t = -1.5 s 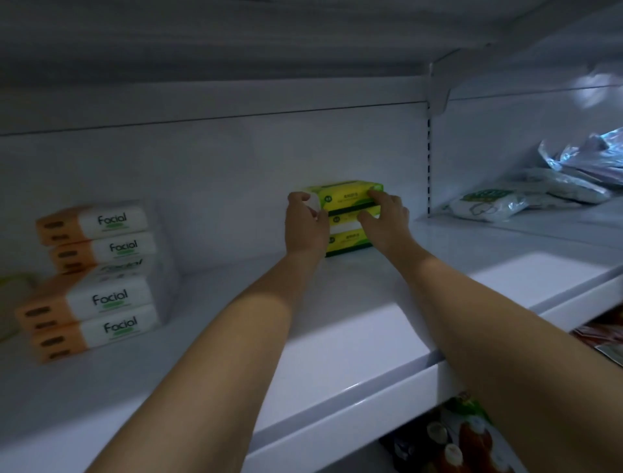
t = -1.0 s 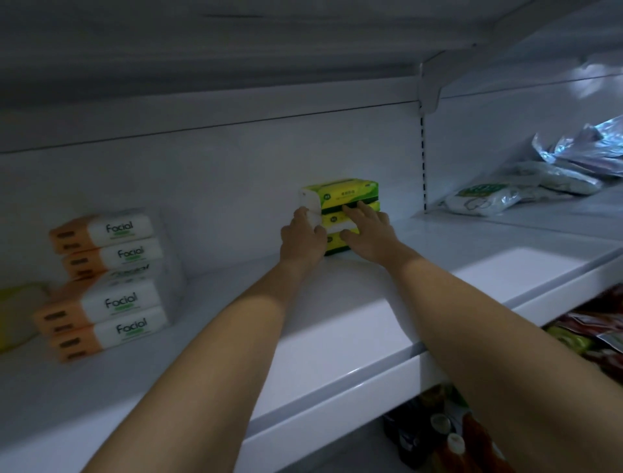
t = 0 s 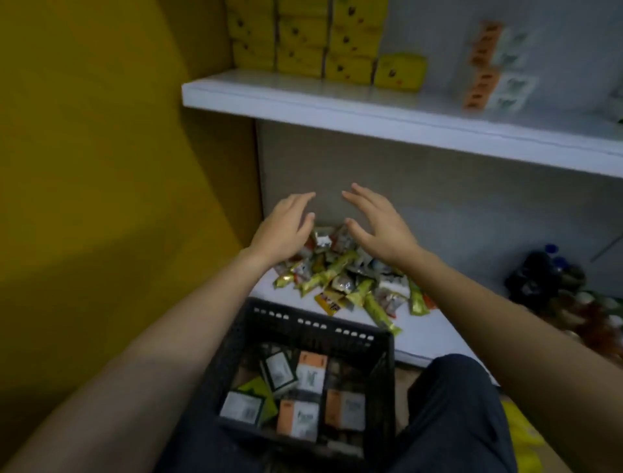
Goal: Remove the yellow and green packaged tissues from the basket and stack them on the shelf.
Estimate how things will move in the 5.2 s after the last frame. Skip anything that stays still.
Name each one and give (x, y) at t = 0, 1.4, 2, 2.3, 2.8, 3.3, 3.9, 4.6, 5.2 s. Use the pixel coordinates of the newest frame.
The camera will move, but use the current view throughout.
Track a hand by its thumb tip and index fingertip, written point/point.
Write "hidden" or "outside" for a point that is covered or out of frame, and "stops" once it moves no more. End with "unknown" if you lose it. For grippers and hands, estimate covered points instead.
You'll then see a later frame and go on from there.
yellow and green tissue pack: (241, 408) (248, 411) (253, 403) (274, 365) (403, 262) outside outside outside outside
left hand: (312, 211)/(312, 191) (245, 410)/(231, 390) (251, 386)/(226, 387) (262, 350)/(240, 363) (369, 235)/(348, 227) outside outside outside outside
right hand: (345, 219)/(343, 191) (258, 413)/(264, 396) (259, 406)/(265, 403) (289, 357)/(299, 351) (403, 247)/(408, 226) outside outside outside outside

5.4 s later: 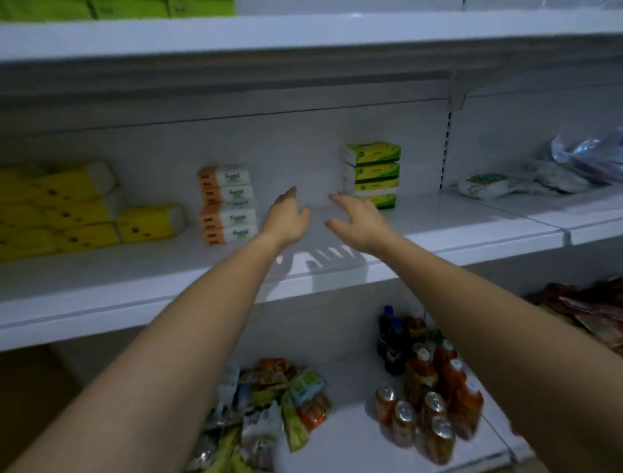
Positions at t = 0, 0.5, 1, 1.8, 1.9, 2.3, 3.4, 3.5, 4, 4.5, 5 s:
yellow and green tissue pack: outside outside outside outside outside outside outside outside (100, 388) (354, 222) (378, 211)
left hand: (307, 203)/(291, 185) (91, 400)/(77, 358) outside outside outside outside outside outside (32, 410)/(33, 382) (342, 232)/(324, 209) (363, 205)/(353, 198)
right hand: (325, 218)/(331, 192) (140, 420)/(163, 349) outside outside outside outside outside outside (129, 407)/(136, 359) (371, 222)/(372, 206) (396, 201)/(402, 195)

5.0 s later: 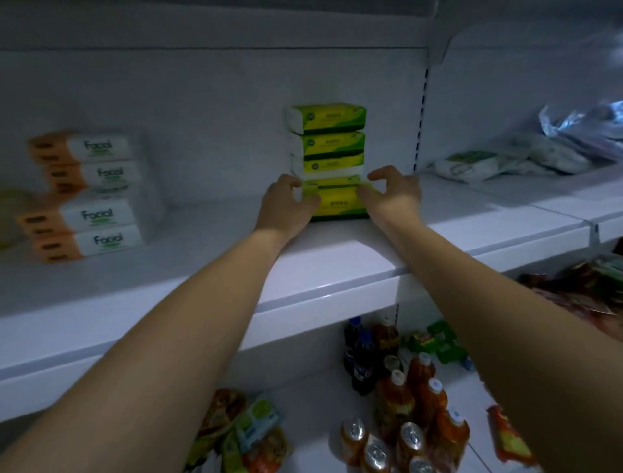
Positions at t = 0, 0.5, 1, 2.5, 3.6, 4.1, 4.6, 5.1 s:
left hand: (313, 191)/(299, 180) (320, 199)/(318, 191) (310, 193)/(305, 171) outside outside unknown
right hand: (361, 184)/(368, 176) (361, 197)/(370, 190) (362, 204)/(365, 180) outside outside unknown

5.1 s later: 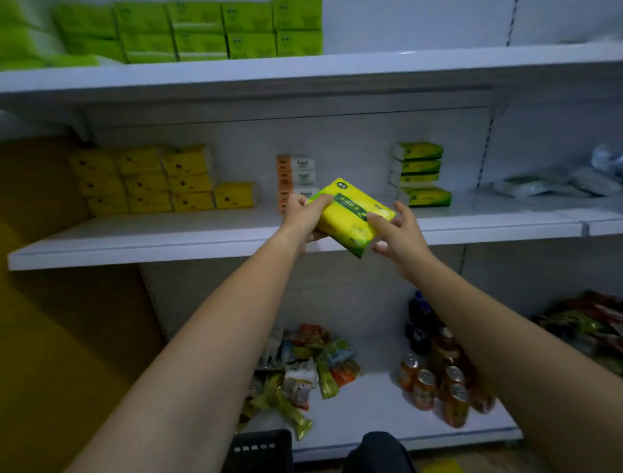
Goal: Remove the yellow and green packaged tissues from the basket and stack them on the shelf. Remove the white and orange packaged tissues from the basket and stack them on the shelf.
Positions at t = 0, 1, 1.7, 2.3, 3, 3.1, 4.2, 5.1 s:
yellow and green tissue pack: (349, 216) (426, 185) (427, 181) (419, 182) stops
white and orange tissue pack: outside outside outside outside outside outside outside (105, 330)
left hand: (331, 197)/(315, 201) (413, 185)/(402, 173) (413, 190)/(412, 183) (353, 227)/(350, 210) outside/(154, 454) outside outside (56, 328)/(60, 320)
right hand: (366, 212)/(393, 201) (438, 191)/(448, 177) (430, 195)/(439, 184) (377, 248)/(375, 242) outside/(201, 457) outside outside (101, 351)/(122, 312)

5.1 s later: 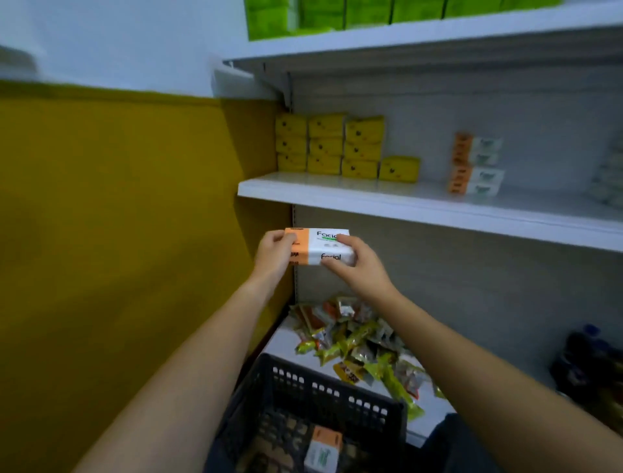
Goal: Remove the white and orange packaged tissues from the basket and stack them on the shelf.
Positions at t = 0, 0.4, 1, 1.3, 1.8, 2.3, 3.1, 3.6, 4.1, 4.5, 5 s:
white and orange tissue pack: (319, 247) (428, 168) (485, 160) stops
white and orange tissue pack: (323, 450) (323, 450) (323, 450) (323, 450) (323, 450) (323, 450) (323, 450) (326, 447) (320, 448) (296, 386) (306, 299)
left hand: (292, 234)/(290, 230) (415, 166)/(395, 152) (466, 156)/(458, 147) (465, 159)/(459, 145) (457, 171)/(463, 158) (378, 229)/(379, 213) (308, 454)/(303, 438) (313, 453)/(309, 427) (316, 436)/(304, 417) (282, 379)/(280, 382) (282, 282)/(284, 282)
right hand: (322, 259)/(333, 236) (440, 179)/(447, 157) (504, 160)/(508, 148) (511, 163)/(519, 155) (501, 170)/(508, 154) (386, 255)/(382, 238) (343, 465)/(346, 447) outside/(333, 463) (327, 459)/(332, 450) (298, 401)/(312, 380) (323, 311)/(324, 290)

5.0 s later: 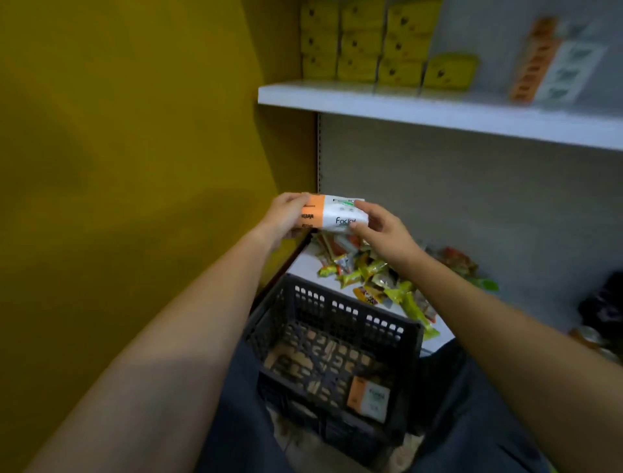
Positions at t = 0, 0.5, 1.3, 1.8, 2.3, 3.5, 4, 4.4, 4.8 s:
white and orange tissue pack: (333, 213) (449, 66) (579, 31) (579, 24) (579, 24) hidden hidden hidden hidden
white and orange tissue pack: (369, 399) hidden hidden hidden hidden (369, 394) (370, 405) (343, 363) (328, 282)
left hand: (307, 194)/(309, 195) (430, 53)/(413, 38) (563, 29)/(554, 22) (544, 31)/(535, 18) (487, 83)/(485, 62) (352, 381)/(350, 370) (359, 388)/(353, 381) (327, 348)/(326, 347) (310, 269)/(309, 267)
right hand: (350, 225)/(352, 205) (467, 78)/(478, 48) (597, 37)/(609, 22) (601, 46)/outside (510, 102)/(523, 70) (364, 395)/(370, 389) (368, 398)/(375, 393) (338, 359)/(348, 352) (329, 285)/(338, 273)

